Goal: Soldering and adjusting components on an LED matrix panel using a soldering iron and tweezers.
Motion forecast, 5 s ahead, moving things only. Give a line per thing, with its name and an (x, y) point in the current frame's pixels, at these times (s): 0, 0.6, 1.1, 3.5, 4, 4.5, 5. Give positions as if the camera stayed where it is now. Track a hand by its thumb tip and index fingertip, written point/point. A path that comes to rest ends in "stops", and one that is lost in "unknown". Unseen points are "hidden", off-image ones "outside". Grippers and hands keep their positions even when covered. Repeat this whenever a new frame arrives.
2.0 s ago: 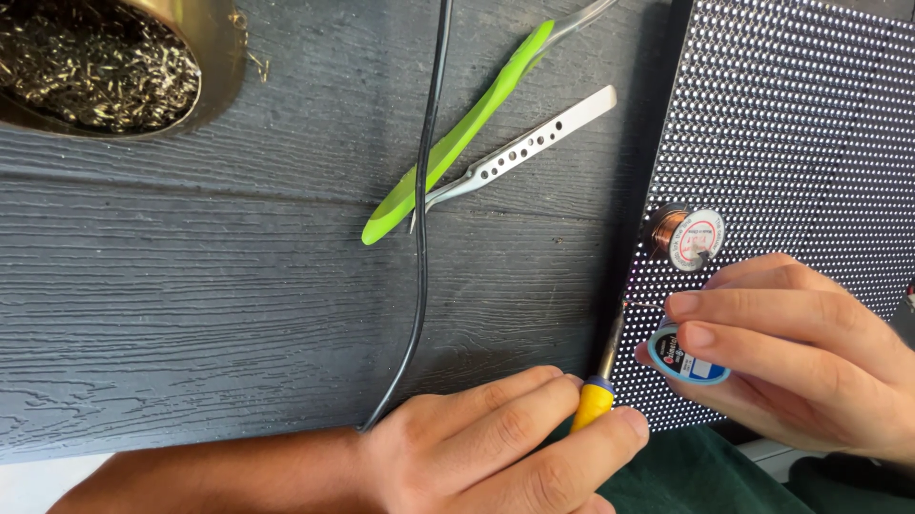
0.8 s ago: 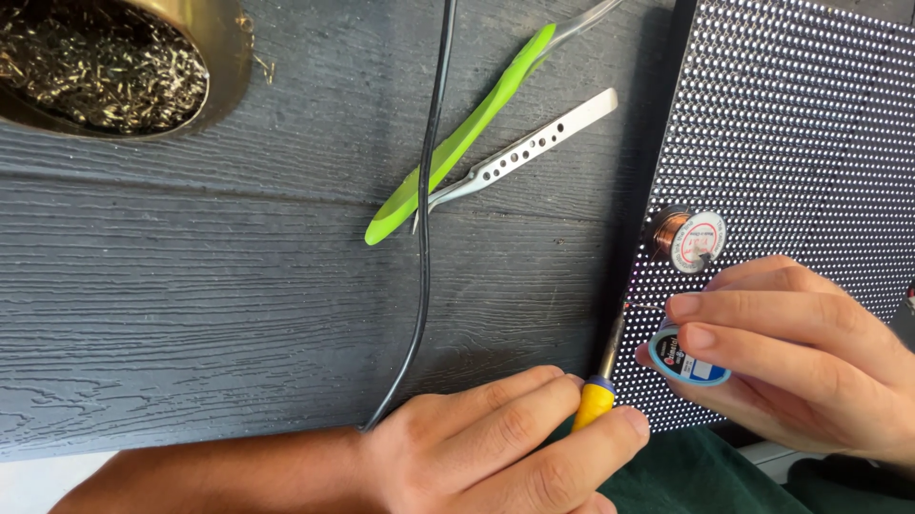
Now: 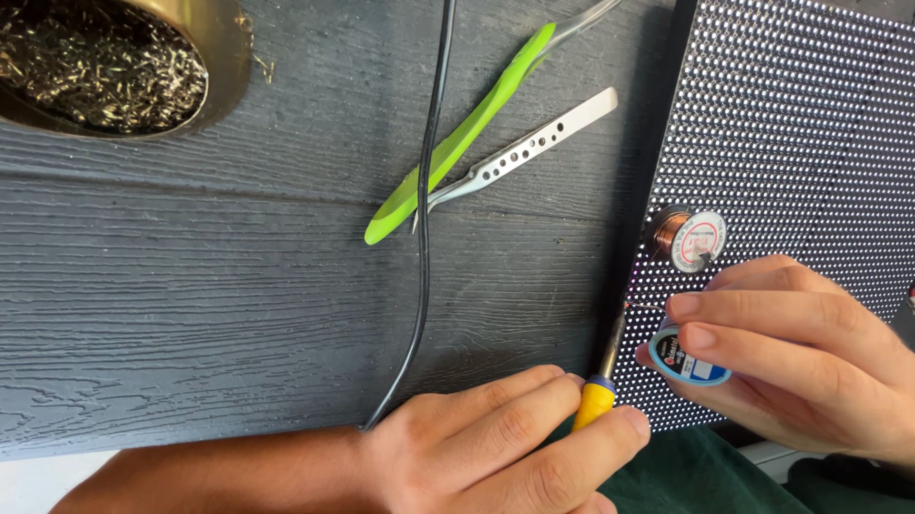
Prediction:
blue and yellow soldering iron: (595, 401) (594, 401) (594, 404) hidden hidden hidden outside
blue solder spool with label: (688, 357) (687, 357) (688, 358) (852, 211) (877, 229) stops
black tweezers: hidden hidden hidden (822, 319) (822, 319) (841, 307) outside
right hand: (662, 370)/(704, 331) (665, 375)/(701, 333) (664, 373)/(703, 333) (816, 212)/(858, 158) (868, 387)/(899, 303) (847, 342)/(834, 316) outside

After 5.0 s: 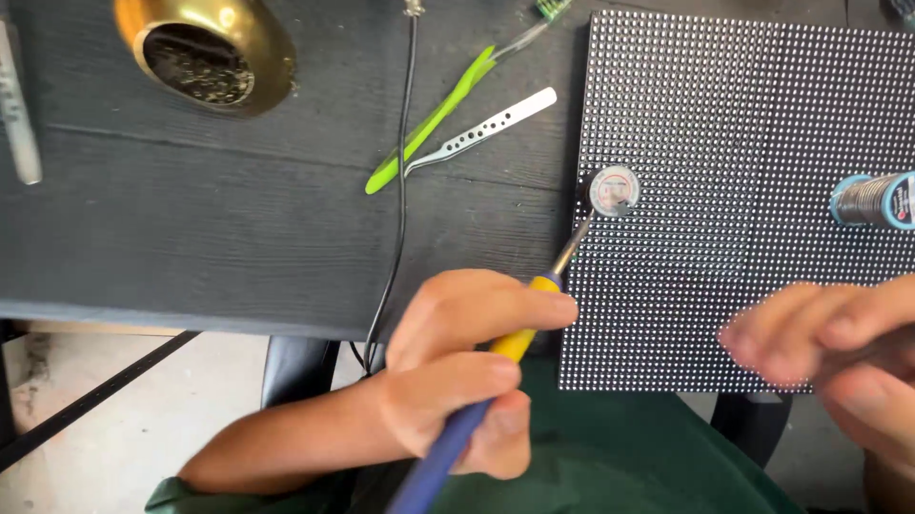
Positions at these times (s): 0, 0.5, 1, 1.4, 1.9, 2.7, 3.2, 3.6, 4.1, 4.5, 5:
blue and yellow soldering iron: (512, 343) (489, 284) (478, 267) (482, 254) (490, 255) (493, 251) (496, 249) (495, 250) (492, 250) (487, 249) (483, 249)
black tweezers: (865, 357) (683, 246) (652, 231) (649, 229) (649, 231) (647, 227) (647, 230) (642, 228) (640, 231) (635, 230) (631, 229)
left hand: (513, 406)/(509, 378) (458, 323)/(467, 345) (453, 302)/(508, 281) (456, 281)/(513, 272) (467, 286)/(518, 273) (474, 285)/(520, 270) (478, 284)/(523, 266) (481, 286)/(520, 264) (478, 286)/(517, 266) (472, 283)/(515, 263) (469, 280)/(511, 263)
right hand: (851, 381)/(837, 339) (648, 259)/(672, 234) (613, 239)/(628, 222) stops

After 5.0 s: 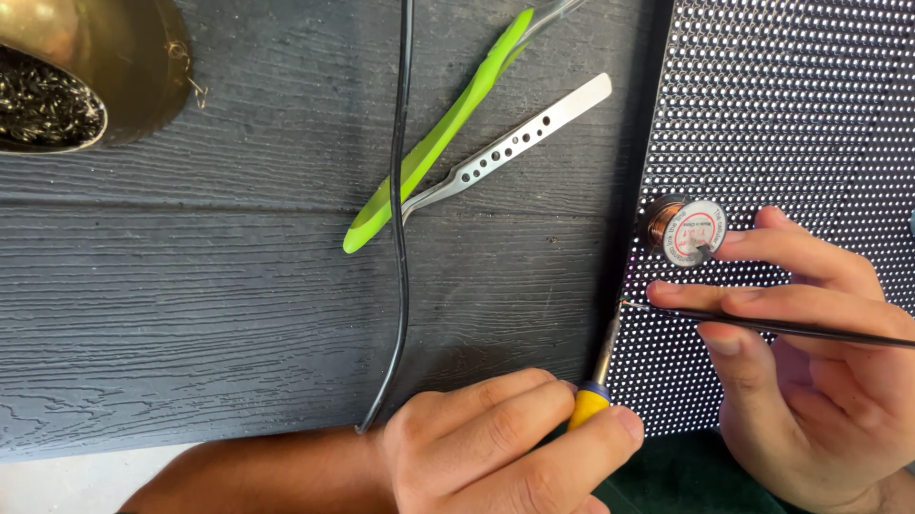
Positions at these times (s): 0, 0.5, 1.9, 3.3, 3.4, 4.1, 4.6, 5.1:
blue and yellow soldering iron: (589, 404) (588, 401) (582, 400) (574, 399) (575, 399) (572, 401) stops
black tweezers: (779, 326) (777, 324) (768, 328) (760, 329) stops
left hand: (597, 502)/(630, 418) (597, 506)/(627, 415) (591, 497)/(616, 419) (583, 485)/(609, 418) (585, 488)/(607, 420) (577, 486)/(599, 426) (578, 505)/(596, 425) (573, 488)/(603, 423)
right hand: (733, 323)/(757, 307) (733, 321)/(758, 305) (725, 318)/(740, 304) (716, 318)/(735, 307) stops

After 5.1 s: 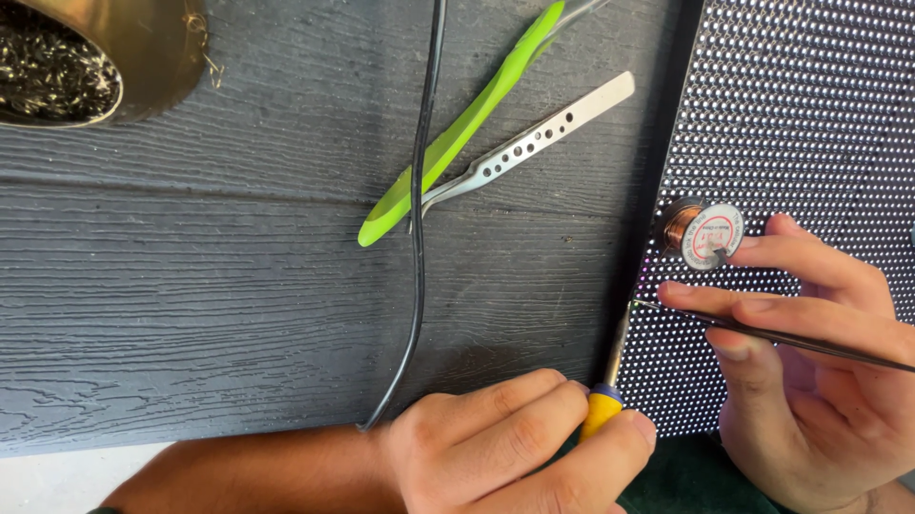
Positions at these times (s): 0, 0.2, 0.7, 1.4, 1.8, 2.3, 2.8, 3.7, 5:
blue and yellow soldering iron: (602, 408) (601, 409) (614, 411) (611, 406) (615, 405) (614, 402) (616, 406) (616, 404) (637, 436)
black tweezers: (785, 337) (785, 335) (789, 335) (786, 334) (787, 335) (785, 336) (788, 333) (789, 330) (849, 356)
left hand: (616, 497)/(637, 428) (615, 446)/(634, 428) (629, 489)/(645, 442) outside/(646, 422) outside/(651, 422) outside/(651, 422) outside/(655, 424) outside/(655, 424) (631, 494)/(648, 495)
right hand: (739, 326)/(758, 315) (742, 328)/(758, 314) (750, 332)/(766, 316) (748, 324)/(768, 312) (754, 327)/(772, 316) (751, 324)/(762, 314) (759, 325)/(772, 314) (756, 323)/(782, 312) outside

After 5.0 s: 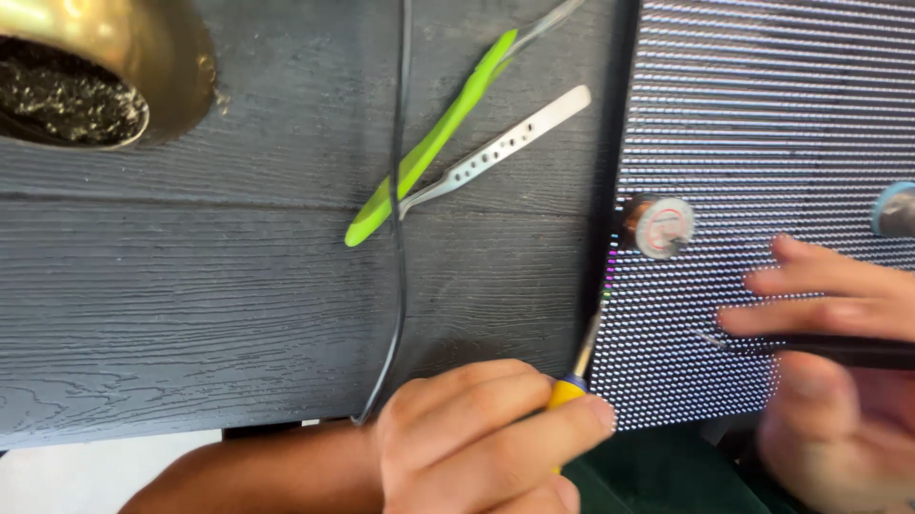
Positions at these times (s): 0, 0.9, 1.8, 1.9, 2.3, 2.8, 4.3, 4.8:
blue and yellow soldering iron: (566, 394) (647, 470) (551, 354) (549, 351) stops
blue solder spool with label: (896, 211) hidden (672, 316) (665, 314) stops
black tweezers: (822, 347) (813, 223) stops
left hand: (558, 439)/(577, 444) outside (556, 425)/(584, 366) (554, 421)/(582, 363) (565, 419)/(588, 361) stops

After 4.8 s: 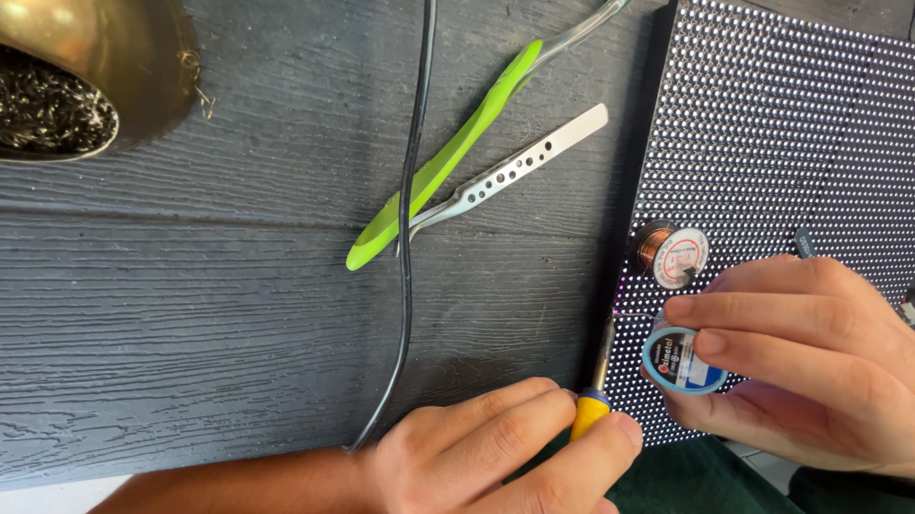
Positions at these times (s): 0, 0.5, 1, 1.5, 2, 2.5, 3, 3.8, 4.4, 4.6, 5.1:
left hand: (609, 507)/(626, 428) (609, 513)/(629, 434) outside/(627, 434) outside/(628, 435) (607, 512)/(629, 432) outside/(625, 438) outside/(626, 440) outside/(625, 439) outside/(621, 441) outside/(622, 439) outside/(623, 443)

